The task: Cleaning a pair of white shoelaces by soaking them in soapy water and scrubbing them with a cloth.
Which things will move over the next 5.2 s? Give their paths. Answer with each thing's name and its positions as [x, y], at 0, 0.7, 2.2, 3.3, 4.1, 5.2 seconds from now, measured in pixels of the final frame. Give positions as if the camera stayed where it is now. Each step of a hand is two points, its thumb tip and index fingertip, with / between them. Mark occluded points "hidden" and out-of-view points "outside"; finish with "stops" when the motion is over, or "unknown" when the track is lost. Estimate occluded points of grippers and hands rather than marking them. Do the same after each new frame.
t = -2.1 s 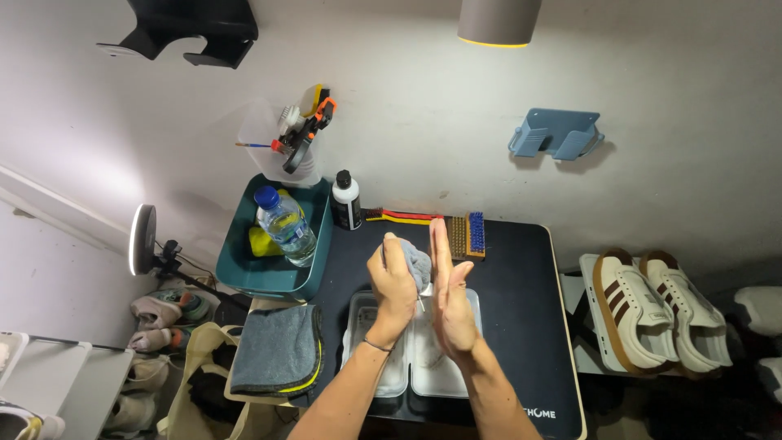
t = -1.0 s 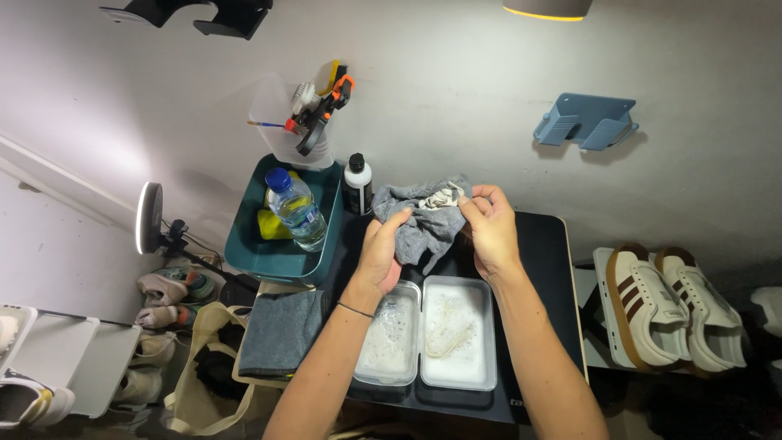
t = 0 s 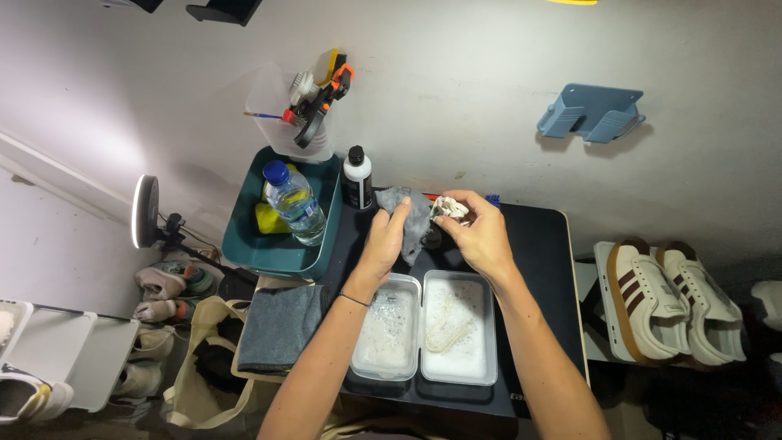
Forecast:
white shoelace: [450, 210] [479, 214] [521, 261] [525, 258] [518, 262] [519, 251]
left hand: [407, 204]/[404, 209] [436, 224]/[440, 183] [516, 246]/[525, 248] [520, 248]/[526, 252] [494, 232]/[510, 225] [434, 297]/[452, 285]
right hand: [438, 222]/[444, 194] [480, 213]/[475, 191] [524, 248]/[528, 242] [547, 241]/[540, 244] [539, 284]/[534, 271] [457, 349]/[449, 336]

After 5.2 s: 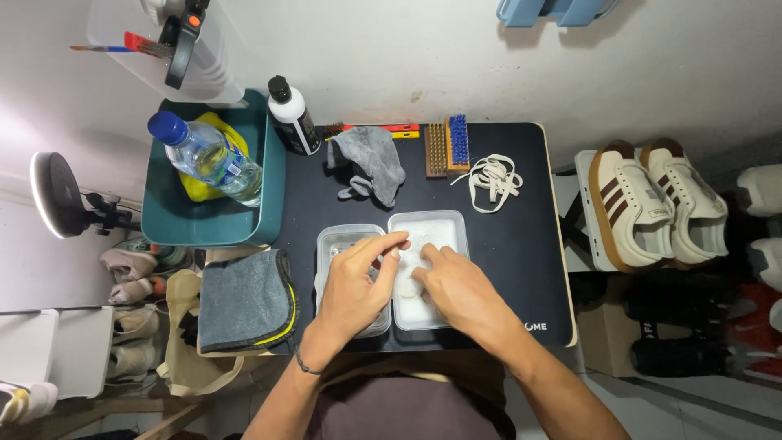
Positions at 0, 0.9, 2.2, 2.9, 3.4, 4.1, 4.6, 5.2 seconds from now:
white shoelace: [415, 284] [421, 263] [418, 266] [413, 255] [420, 271] [416, 267] stops
right hand: [432, 296]/[422, 285] [429, 263]/[430, 266] [437, 272]/[421, 256] [432, 267]/[417, 255] [427, 264]/[421, 263] [424, 258]/[427, 256] [432, 276]/[424, 272] [428, 276]/[418, 274]

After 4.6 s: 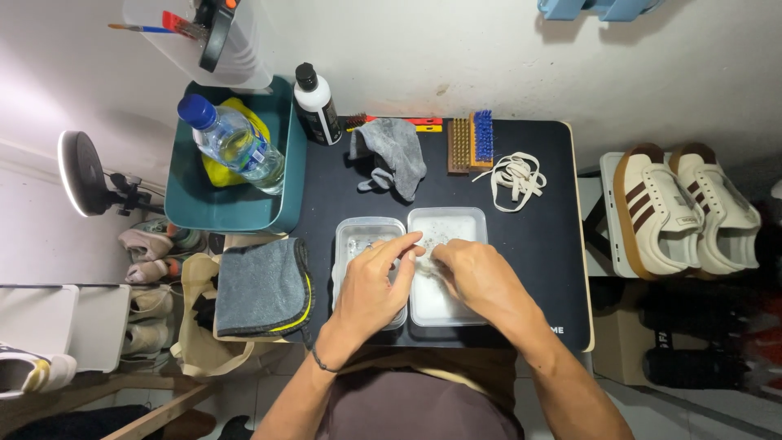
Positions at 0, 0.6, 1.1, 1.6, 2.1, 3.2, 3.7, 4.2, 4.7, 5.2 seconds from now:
white shoelace: [431, 262] [431, 267] [442, 263] [444, 269] [430, 264] [429, 266] [438, 263] [438, 266] [454, 255] [467, 249]
left hand: [409, 254]/[421, 234] [408, 254]/[420, 235] [414, 257]/[425, 237] [411, 254]/[423, 235] [410, 256]/[421, 237] [407, 255]/[419, 233] [405, 254]/[417, 234] [409, 249]/[421, 230] [424, 233]/[436, 212] [444, 252]/[460, 242]
right hand: [451, 272]/[443, 268] [446, 272]/[436, 270] [463, 265]/[440, 255] [449, 253]/[449, 248] [446, 276]/[446, 268] [445, 284]/[429, 270] [453, 267]/[445, 263] [455, 270]/[441, 260] [469, 256]/[448, 245] [482, 250]/[462, 244]

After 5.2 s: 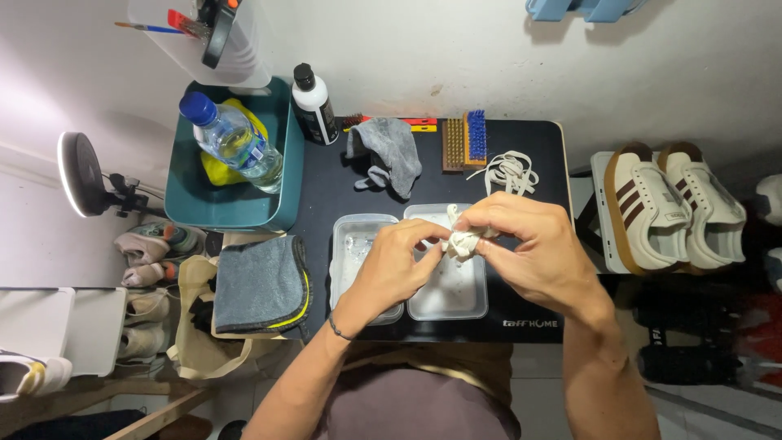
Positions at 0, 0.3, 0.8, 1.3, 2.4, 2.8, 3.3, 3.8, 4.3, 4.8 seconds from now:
white shoelace: [462, 241] [457, 234] [444, 255] [425, 263] [444, 237] [442, 244] [444, 245] [459, 251] [462, 244] [464, 237]
left hand: [440, 246]/[455, 235] [437, 240]/[444, 236] [429, 247]/[439, 245] [403, 234]/[413, 220] [424, 226]/[447, 224] [433, 230]/[450, 228] [431, 241]/[443, 229] [450, 220]/[456, 243] [455, 217]/[465, 247] [457, 218]/[471, 238]
right hand: [476, 240]/[456, 233] [474, 242]/[458, 230] [454, 266]/[447, 238] [433, 273]/[427, 268] [451, 255]/[442, 242] [450, 262]/[456, 245] [452, 259]/[454, 237] [457, 258]/[459, 241] [455, 257]/[460, 259] [498, 239]/[495, 240]

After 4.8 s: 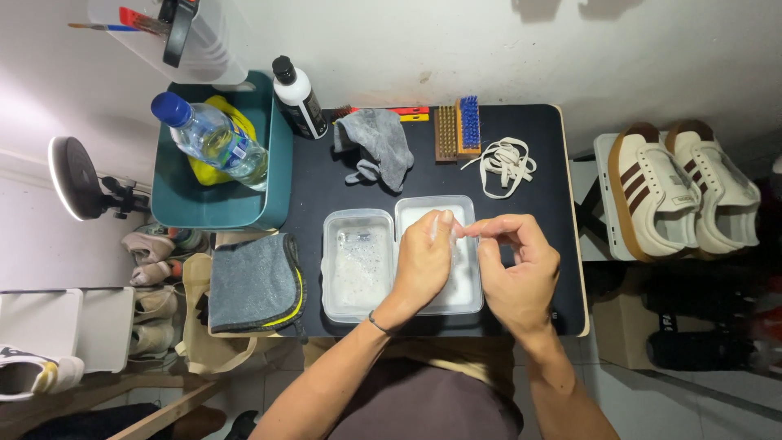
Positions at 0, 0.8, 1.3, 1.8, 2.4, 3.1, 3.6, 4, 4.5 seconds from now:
small grey cloth: [376, 145] [376, 145] [376, 145] [376, 145] [376, 145] [376, 145] [376, 145] [375, 146] [408, 117]
white shoelace: [453, 232] hidden hidden hidden hidden hidden [417, 244] [380, 226] [374, 175]
left hand: [446, 212]/[462, 233] [439, 211]/[446, 263] [435, 209]/[445, 261] [438, 214]/[448, 262] [439, 211]/[444, 264] [440, 218]/[437, 271] [414, 210]/[423, 248] [371, 193]/[396, 212] [353, 139]/[383, 140]
right hand: [486, 235]/[481, 237] [489, 223]/[490, 222] [494, 213]/[492, 213] [498, 212]/[488, 211] [494, 210]/[488, 207] [465, 209]/[459, 209] [401, 170]/[396, 159] [384, 125]/[386, 130] [410, 67]/[393, 60]

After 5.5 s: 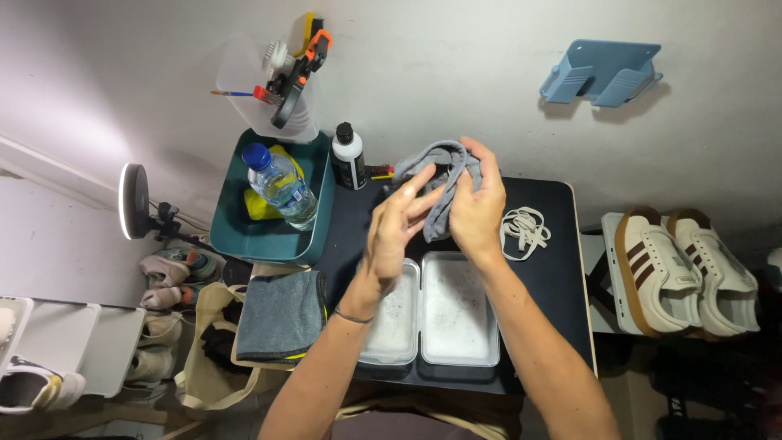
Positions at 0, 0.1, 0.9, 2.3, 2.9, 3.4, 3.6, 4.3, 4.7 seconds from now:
small grey cloth: [440, 181] [443, 185] [437, 185] [439, 238] [424, 230] [452, 187] [436, 231] [447, 212] [477, 187]
left hand: [408, 187]/[429, 167] [377, 180]/[413, 164] [430, 169]/[422, 140] [455, 270]/[477, 231] [447, 263]/[455, 253] [447, 266]/[452, 264] [446, 257]/[451, 251] [437, 243]/[438, 227] [413, 197]/[433, 195]
right hand: [465, 174]/[462, 142] [473, 172]/[465, 137] [431, 182]/[481, 147] [417, 254]/[432, 218] [417, 246]/[409, 221] [444, 202]/[443, 170] [433, 247]/[411, 229] [441, 221]/[433, 203] [474, 195]/[469, 174]

